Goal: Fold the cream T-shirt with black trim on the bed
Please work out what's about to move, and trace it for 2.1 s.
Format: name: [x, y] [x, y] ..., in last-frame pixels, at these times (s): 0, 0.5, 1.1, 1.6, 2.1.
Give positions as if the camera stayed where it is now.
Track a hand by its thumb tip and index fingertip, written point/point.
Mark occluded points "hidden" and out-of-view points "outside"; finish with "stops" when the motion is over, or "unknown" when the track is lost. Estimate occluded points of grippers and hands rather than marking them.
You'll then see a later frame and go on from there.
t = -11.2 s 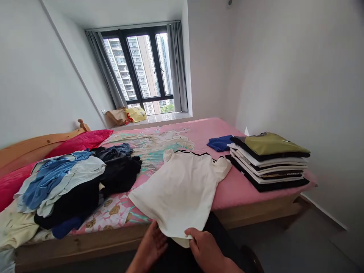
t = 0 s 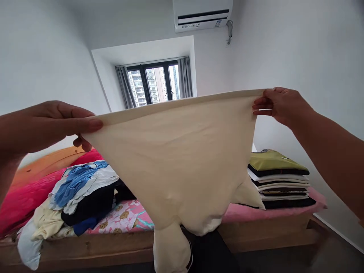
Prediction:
cream T-shirt with black trim: [185, 163] [187, 179] [177, 184] [179, 195] [185, 193]
left hand: [78, 119]/[88, 133] [190, 202]/[184, 216] [151, 198]/[152, 209] [146, 214]/[145, 224] [147, 215]/[146, 219]

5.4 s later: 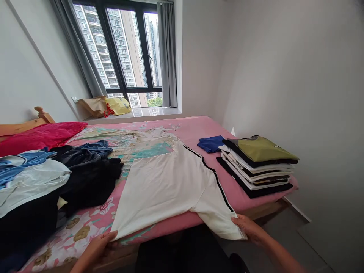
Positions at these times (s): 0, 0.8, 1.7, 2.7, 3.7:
cream T-shirt with black trim: [171, 188] [172, 185] [173, 187] [172, 190] [171, 199]
left hand: [120, 230]/[115, 237] [122, 226]/[118, 236] [122, 227]/[117, 237] [121, 232]/[117, 241] [116, 237]/[116, 235]
right hand: [229, 217]/[230, 221] [216, 172]/[219, 175] [232, 216]/[232, 219] [213, 227]/[207, 221] [201, 226]/[197, 216]

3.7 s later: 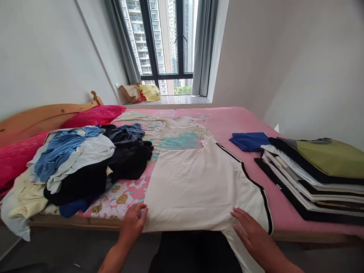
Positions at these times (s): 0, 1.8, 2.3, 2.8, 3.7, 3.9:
cream T-shirt with black trim: [200, 190] [194, 178] [193, 178] [198, 179] stops
left hand: [148, 209]/[148, 207] [164, 150]/[163, 149] stops
right hand: [234, 227]/[228, 214] [216, 140]/[219, 140] [215, 139]/[218, 141] [221, 144]/[224, 147] [222, 153]/[225, 148] [225, 159]/[226, 153]

